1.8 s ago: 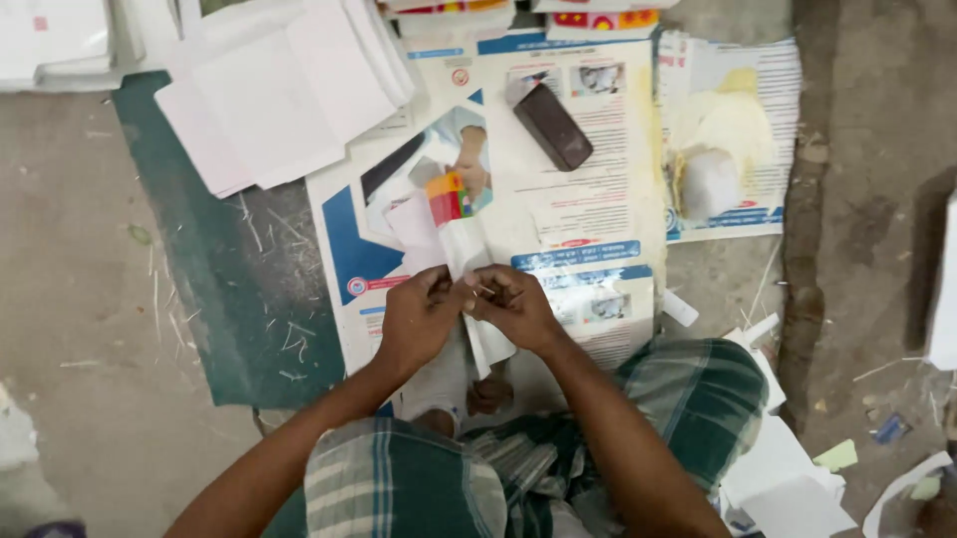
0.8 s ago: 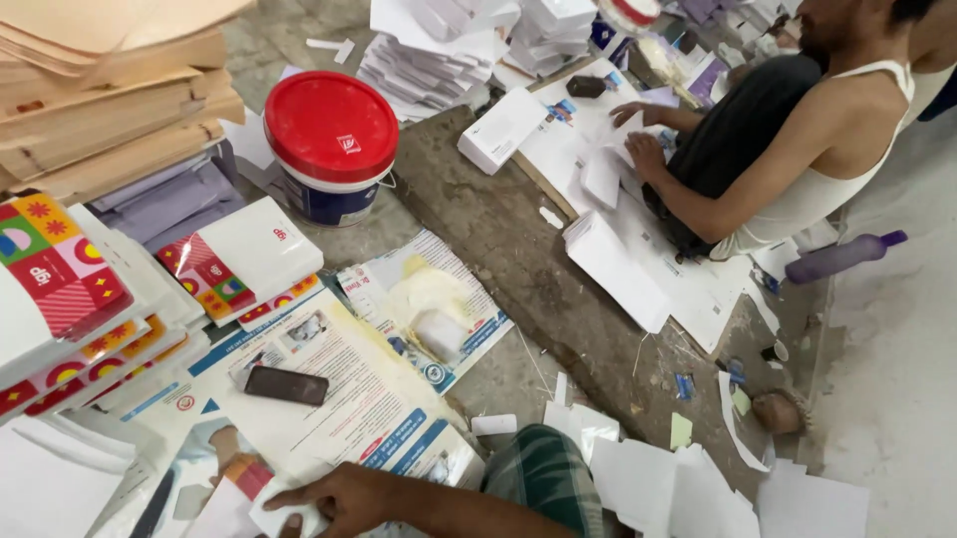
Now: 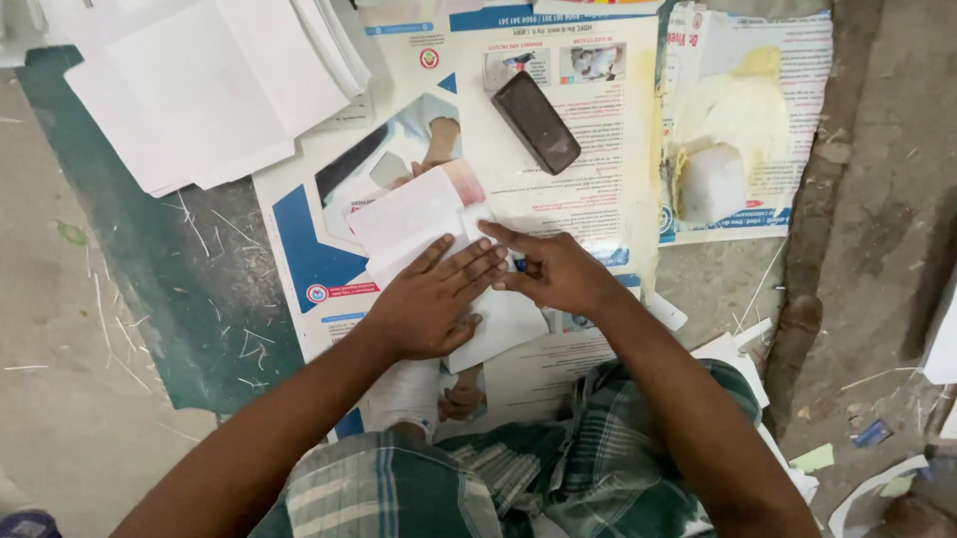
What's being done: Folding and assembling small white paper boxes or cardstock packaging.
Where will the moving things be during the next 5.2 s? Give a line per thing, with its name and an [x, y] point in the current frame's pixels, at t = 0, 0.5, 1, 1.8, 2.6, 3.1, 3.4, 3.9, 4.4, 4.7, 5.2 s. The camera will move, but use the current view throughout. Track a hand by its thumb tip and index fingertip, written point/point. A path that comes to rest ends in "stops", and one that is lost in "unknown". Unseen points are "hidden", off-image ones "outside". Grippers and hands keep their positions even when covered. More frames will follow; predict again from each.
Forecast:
stack of white printed paper blanks: [456, 269] [462, 282] [468, 278] [490, 306] [483, 315] [479, 308] [492, 332] [499, 296] [471, 273] [488, 270] [489, 288]
dark rectangular pressing block: [535, 123] [535, 123] [573, 127] [578, 289] [617, 521] [586, 291] [709, 426] [709, 426] [590, 193] [568, 255] [537, 289]
left hand: [474, 321]/[498, 265] [474, 343]/[505, 293] [481, 324]/[506, 269] [480, 280]/[513, 243] [488, 322]/[521, 251] [516, 387]/[536, 323] [506, 375]/[505, 307] [523, 341]/[551, 253] [525, 370]/[531, 276] [479, 284]/[496, 205] [496, 306]/[494, 208]
right hand: [497, 292]/[481, 224] [504, 195]/[503, 219] [517, 170]/[504, 161] [547, 263]/[554, 222] [530, 307]/[543, 269] [481, 295]/[479, 271] [521, 329]/[543, 319] [531, 293]/[557, 268] [550, 141]/[543, 144] [549, 242]/[547, 196] [524, 247]/[535, 207]

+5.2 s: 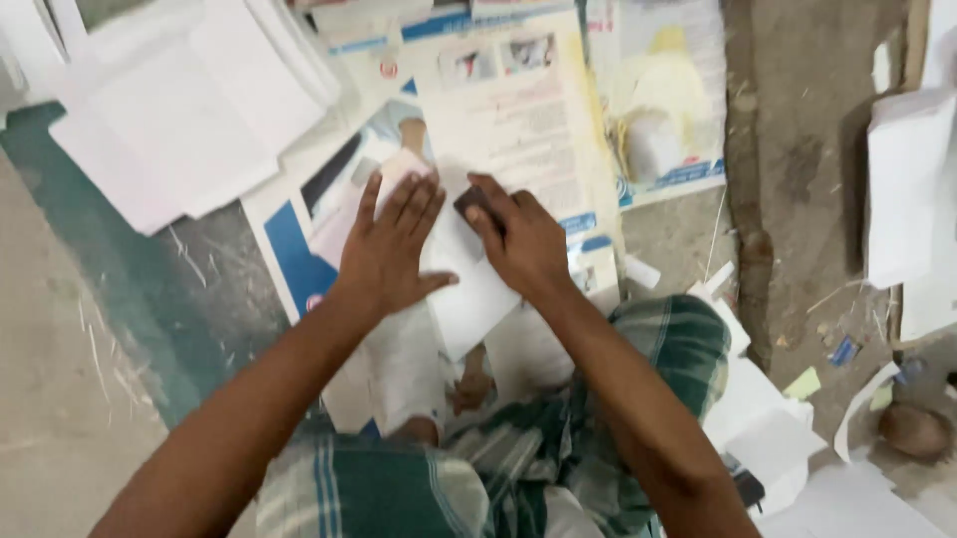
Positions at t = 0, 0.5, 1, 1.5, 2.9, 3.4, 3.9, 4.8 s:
stack of white printed paper blanks: [446, 257] [451, 262] [446, 233] [425, 266] [440, 289] [499, 253] [475, 240] [447, 257]
dark rectangular pressing block: [480, 211] [472, 190] [463, 184] [452, 239] [511, 145] stops
left hand: [455, 274]/[438, 182] [458, 281]/[433, 217] [450, 303]/[376, 220] [431, 278]/[343, 190] [481, 228]/[463, 206] [461, 269]/[460, 252] [428, 257]/[400, 231] [373, 299]/[343, 298]
right hand: [469, 207]/[473, 171] [463, 198]/[472, 164] [460, 207]/[465, 170] [453, 257]/[448, 219] [468, 292]/[471, 277] [542, 333]/[551, 274] [511, 259]/[529, 236] [522, 240]/[521, 234]

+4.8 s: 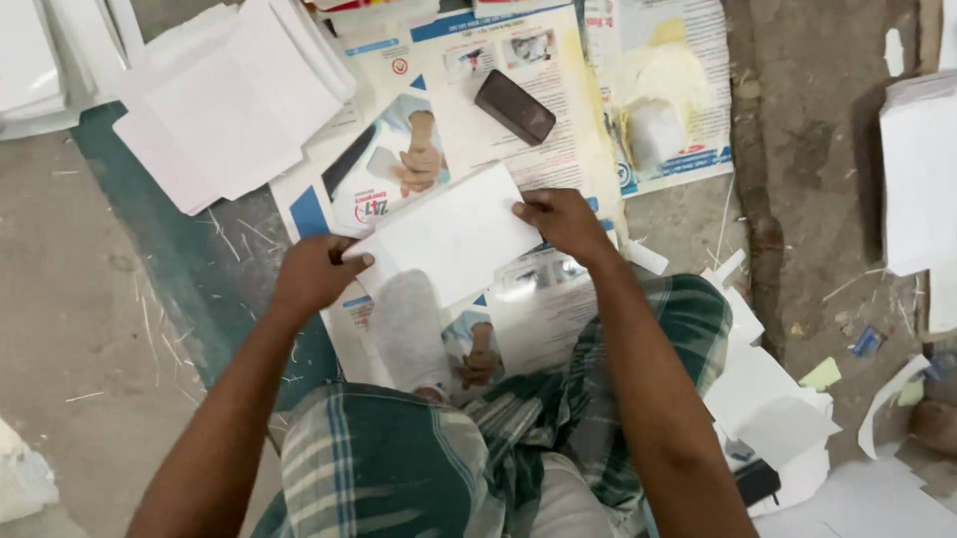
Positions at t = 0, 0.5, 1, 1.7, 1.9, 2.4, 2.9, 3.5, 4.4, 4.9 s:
stack of white printed paper blanks: [446, 239] [426, 258] [412, 261] [403, 250] [399, 249] [420, 282] [416, 249] [450, 261] [414, 262] [425, 259]
dark rectangular pressing block: [514, 106] [514, 106] [514, 106] [514, 106] [514, 106] [514, 106] [514, 106] [514, 106] [490, 231] [476, 210]
left hand: [378, 279]/[352, 279] [421, 275]/[397, 215] [428, 273]/[419, 257] [437, 266]/[429, 269] [434, 253]/[427, 257] [439, 258]/[420, 268] [438, 242]/[419, 231] [460, 247]/[441, 225] [440, 251]/[421, 247] [453, 245]/[420, 201]
right hand: [514, 220]/[515, 216] [478, 255]/[480, 252] [439, 286]/[437, 280] [444, 289]/[447, 234] [444, 282]/[442, 229] [439, 161]/[438, 192] [416, 227]/[420, 174] [536, 162]/[518, 189] [487, 233]/[507, 193] [472, 219]/[479, 181]

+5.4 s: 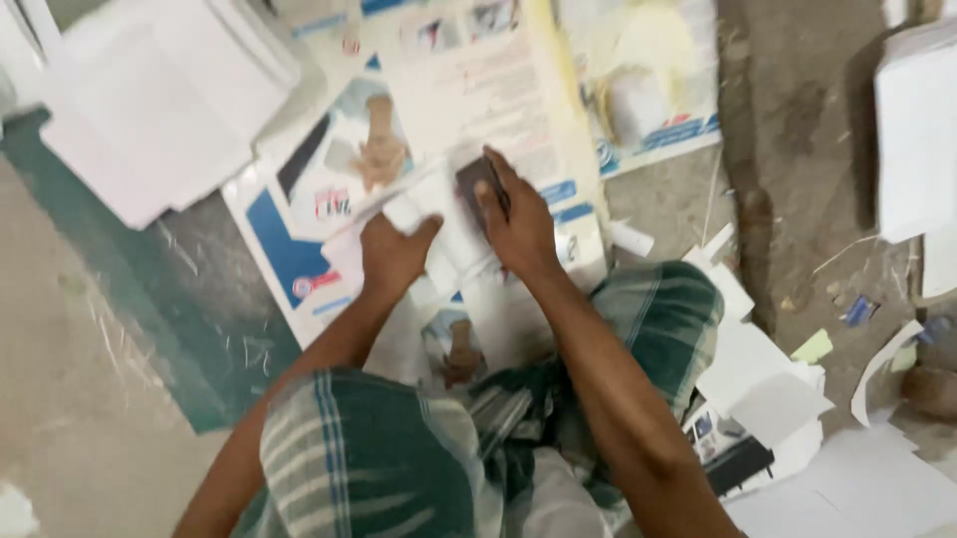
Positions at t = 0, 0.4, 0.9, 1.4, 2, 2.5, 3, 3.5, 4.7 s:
stack of white printed paper blanks: [419, 227] [420, 215] [418, 238] [410, 246] [430, 219] [427, 226] [386, 210] [380, 256] [385, 270]
dark rectangular pressing block: [481, 191] [490, 186] [477, 148] [376, 57] stops
left hand: [440, 210]/[423, 200] [430, 206]/[411, 193] [422, 226]/[409, 220] [426, 236]/[406, 224] [448, 248]/[444, 217] [425, 297]/[428, 243] [363, 227]/[370, 223] [370, 256]/[371, 241] [382, 274]/[376, 225]
right hand: [478, 186]/[486, 147] [496, 179]/[502, 136] [486, 174]/[503, 105] [403, 142]/[388, 107] [475, 206]/[481, 178] [494, 199]/[498, 190] [394, 234]/[384, 239] [418, 273]/[436, 233] [423, 246]/[425, 187]

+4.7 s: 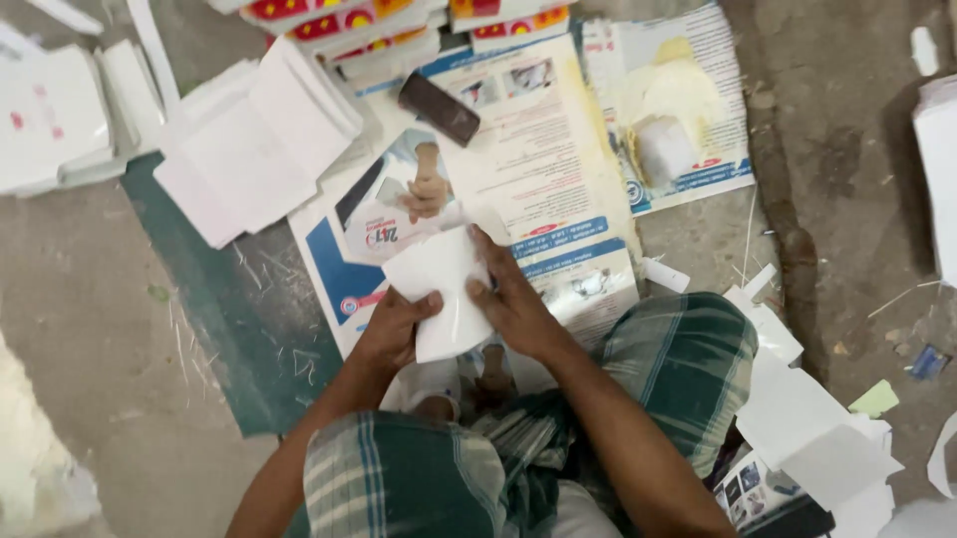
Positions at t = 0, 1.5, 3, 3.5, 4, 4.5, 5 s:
left hand: [444, 289]/[441, 248] [454, 302]/[452, 270] [447, 300]/[445, 260] stops
right hand: [482, 267]/[489, 216] [495, 269]/[491, 234] [493, 263]/[493, 225] [489, 272]/[482, 226] [503, 271]/[495, 230] [494, 262]/[495, 225] [487, 280]/[484, 236]

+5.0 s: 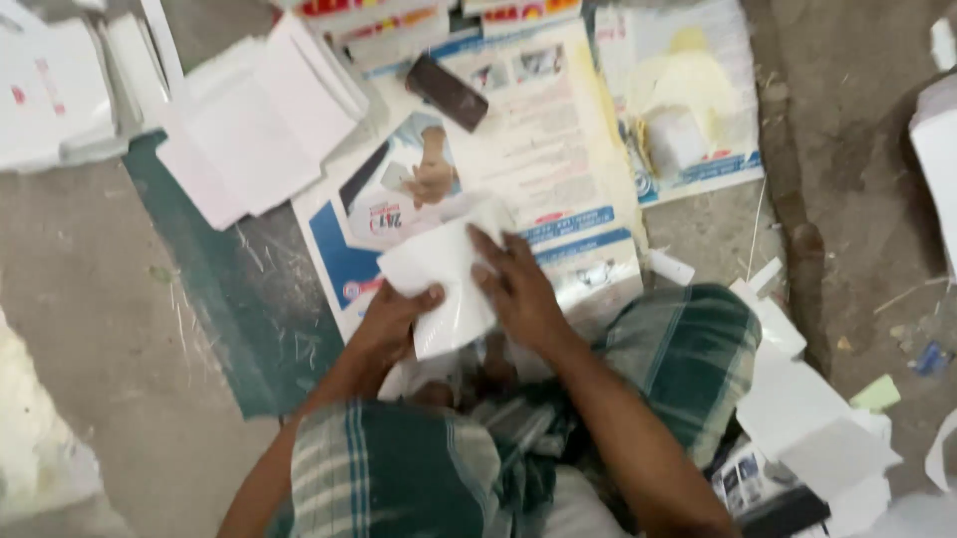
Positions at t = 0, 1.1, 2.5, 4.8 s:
stack of white printed paper blanks: [444, 281] [454, 282] [451, 252] [449, 262]
right hand: [486, 272]/[483, 227] [477, 289]/[487, 233] [496, 252]/[495, 206] [501, 267]/[494, 219]

